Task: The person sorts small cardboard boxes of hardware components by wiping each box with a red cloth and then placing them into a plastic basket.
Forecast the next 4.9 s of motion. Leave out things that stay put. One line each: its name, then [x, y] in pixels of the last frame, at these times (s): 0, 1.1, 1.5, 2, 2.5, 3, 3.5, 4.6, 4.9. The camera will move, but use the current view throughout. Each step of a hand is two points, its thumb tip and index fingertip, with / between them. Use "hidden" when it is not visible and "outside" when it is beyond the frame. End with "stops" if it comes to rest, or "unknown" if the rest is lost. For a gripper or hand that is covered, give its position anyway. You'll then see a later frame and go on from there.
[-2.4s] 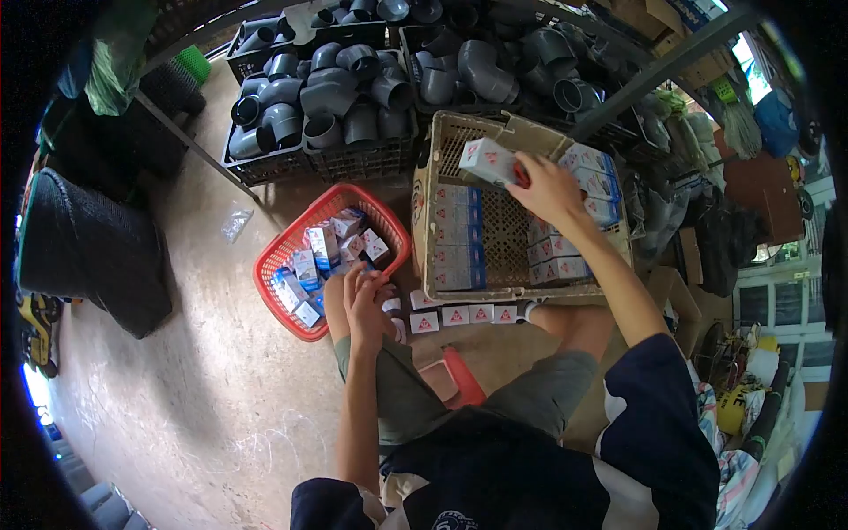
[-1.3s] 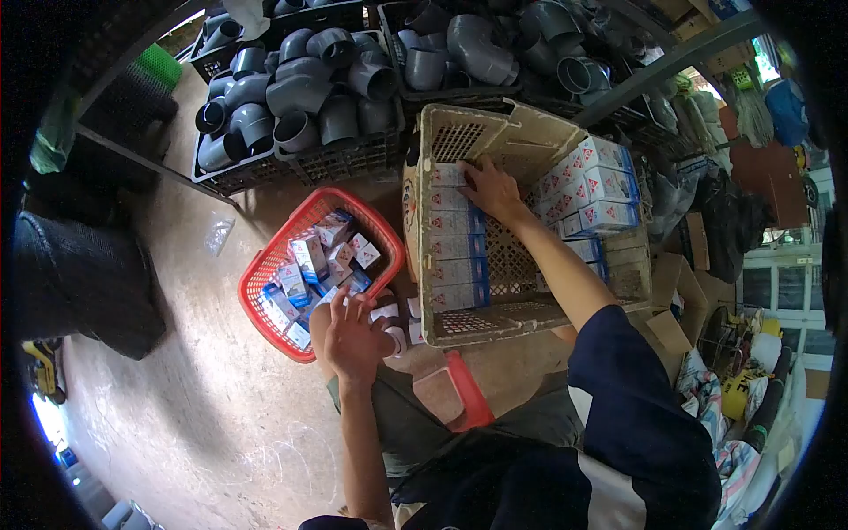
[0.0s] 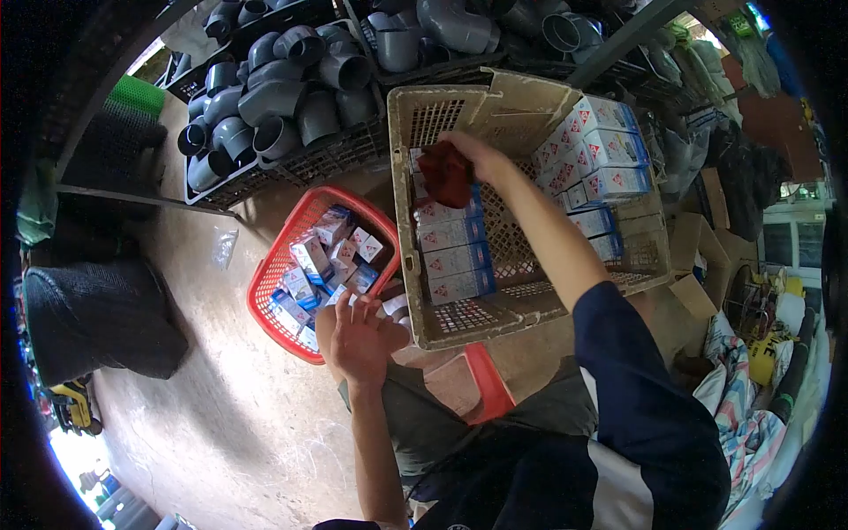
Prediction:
red cloth: [447, 174] [573, 286] [542, 382] [526, 360] [523, 365] [551, 349] [549, 349] [546, 368] [567, 370]
white and blue cardboard box: [604, 248] [604, 248] [604, 248] [604, 248] [604, 248] [604, 248] [604, 250] [476, 459] [450, 480]
left hand: [336, 324]/[347, 290] [350, 322]/[363, 291] [578, 310]/[573, 275] [624, 215]/[622, 178] [611, 219]/[610, 186] [617, 245]/[631, 224] [586, 269]/[597, 239] [468, 439]/[499, 384] [417, 467]/[472, 451]
right hand: [437, 136]/[427, 153] [559, 240]/[542, 261] [534, 358]/[537, 357] [522, 334]/[523, 331] [516, 339]/[517, 335] [515, 340]/[515, 339] [515, 343]/[515, 340] [538, 370]/[524, 352] [575, 358]/[561, 348]

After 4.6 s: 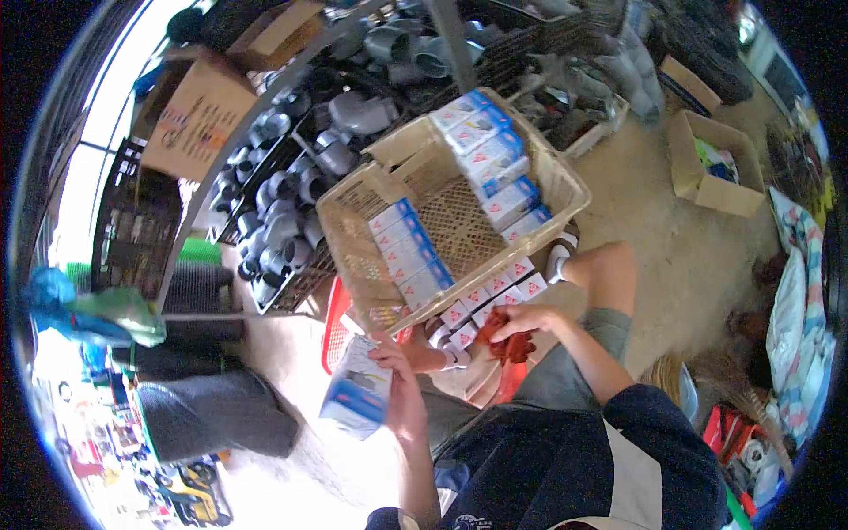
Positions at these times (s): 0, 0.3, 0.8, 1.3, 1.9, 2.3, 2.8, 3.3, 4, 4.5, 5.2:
red cloth: [509, 338] [517, 331] [394, 410] [411, 454] [405, 393] [385, 426] [415, 429] [413, 432] [390, 467] [401, 451] [398, 415]
white and blue cardboard box: [359, 387] [394, 431] [419, 439] [392, 399] [425, 432] [445, 445] [432, 445] [428, 415] [379, 411] [343, 427] [436, 448]
left hand: [352, 372]/[366, 336] [372, 420]/[400, 402] [382, 413]/[389, 386] [384, 401]/[394, 375] [425, 412]/[395, 376] [450, 452]/[432, 412] [449, 436]/[424, 399] [384, 410]/[429, 389] [343, 421]/[373, 379] [291, 445]/[317, 397] [404, 428]/[414, 397]
right hand: [491, 340]/[486, 330] [513, 318]/[507, 315] [367, 405]/[379, 408] [391, 445]/[401, 445] [395, 386]/[409, 391] [372, 426]/[386, 415] [410, 431]/[426, 424] [418, 425]/[428, 426] [383, 474]/[397, 470] [386, 444]/[402, 444] [375, 406]/[391, 410]

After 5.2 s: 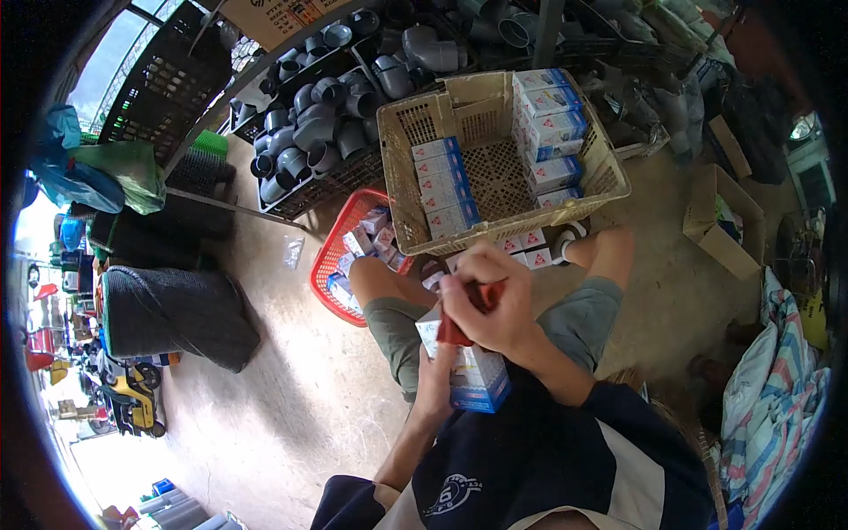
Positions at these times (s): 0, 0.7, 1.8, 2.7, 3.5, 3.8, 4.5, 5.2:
red cloth: [470, 307] [467, 340] [512, 356] [492, 354] [516, 327] [496, 342] [519, 327] [513, 312]
white and blue cardboard box: [468, 364] [423, 301] [463, 322] [448, 302] [439, 309] [458, 319] [468, 328] [427, 329]
left hand: [447, 334]/[449, 310] [381, 291]/[419, 269] [426, 311]/[452, 283] [408, 306]/[444, 288] [389, 310]/[429, 268] [445, 314]/[460, 298] [487, 341]/[466, 293] [387, 315]/[428, 294]
right hand: [447, 294]/[465, 301] [449, 331]/[470, 333] [485, 343]/[498, 343] [464, 338]/[482, 340] [519, 296]/[520, 297] [485, 315]/[498, 321] [499, 302]/[511, 303] [502, 281]/[508, 289]

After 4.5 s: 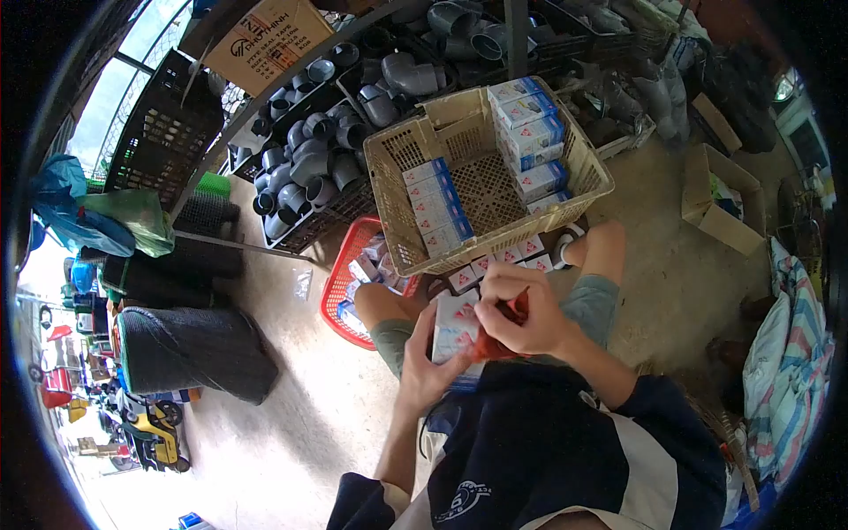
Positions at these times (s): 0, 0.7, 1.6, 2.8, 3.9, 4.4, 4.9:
red cloth: [500, 331] [496, 319] [460, 334] [508, 338] [532, 300] [532, 288] [533, 285]
white and blue cardboard box: [457, 338] [422, 342] [443, 309] [428, 333] [431, 195] [463, 206] [464, 235]
left hand: [475, 348]/[453, 306] [383, 333]/[422, 310] [445, 339]/[471, 327] [402, 324]/[433, 291] [426, 205]/[389, 180] [446, 226]/[438, 204] [448, 253]/[460, 219]
right hand: [477, 310]/[491, 310] [483, 291]/[490, 297] [451, 401]/[412, 401] [522, 301]/[523, 278] [503, 292]/[502, 293] stops

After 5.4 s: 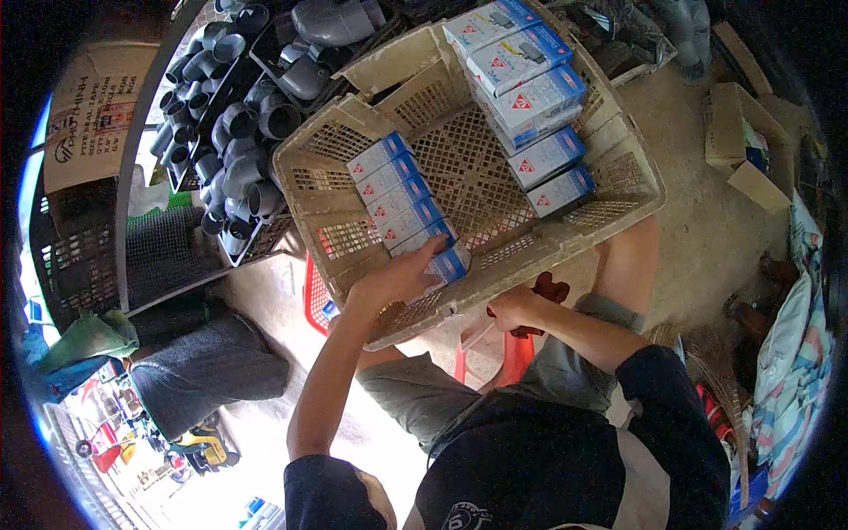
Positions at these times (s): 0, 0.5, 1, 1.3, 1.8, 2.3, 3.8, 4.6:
red cloth: [542, 299] [542, 302] [541, 301] [540, 302] [539, 299] [535, 291] outside [482, 504]
white and blue cardboard box: [444, 268] [446, 268] [447, 267] [443, 269] [427, 262] stops
white and blue cardboard box: [546, 158] [546, 158] [546, 158] [546, 158] [546, 158] [555, 161] [469, 424] [464, 427]
left hand: [436, 282]/[448, 241] [436, 279]/[446, 243] [434, 281]/[443, 243] [426, 269]/[430, 234] [512, 187]/[489, 152] [545, 193]/[517, 169] [427, 406]/[477, 405] [470, 451]/[492, 408]
right hand: [504, 322]/[504, 316] [506, 322]/[505, 316] [505, 323]/[506, 316] [504, 323]/[503, 316] [502, 322]/[498, 314] [497, 317]/[495, 311] outside [472, 489]/[469, 464]

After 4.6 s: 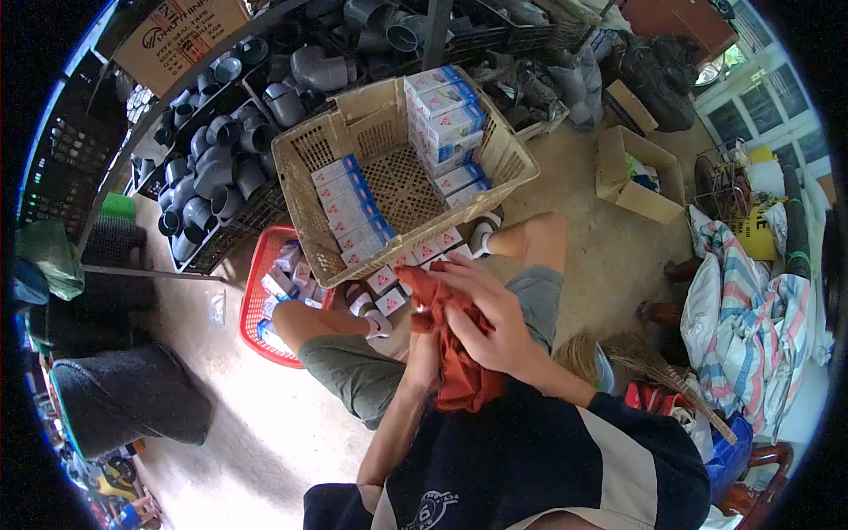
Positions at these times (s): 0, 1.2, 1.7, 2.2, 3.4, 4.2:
red cloth: [457, 338] [409, 300] [480, 317] [462, 317] [426, 335] [413, 349]
white and blue cardboard box: [420, 310] [439, 363] [469, 354] [456, 348] [395, 334] [403, 379]
left hand: [432, 306]/[441, 281] [401, 305]/[406, 280] [450, 306]/[448, 291] [419, 298]/[424, 284] [369, 305]/[381, 290] [353, 340]/[378, 321]
right hand: [444, 318]/[438, 272] [446, 343]/[425, 309] [474, 287]/[477, 276] [452, 294]/[462, 301] [418, 347]/[426, 302] [400, 346]/[408, 337]

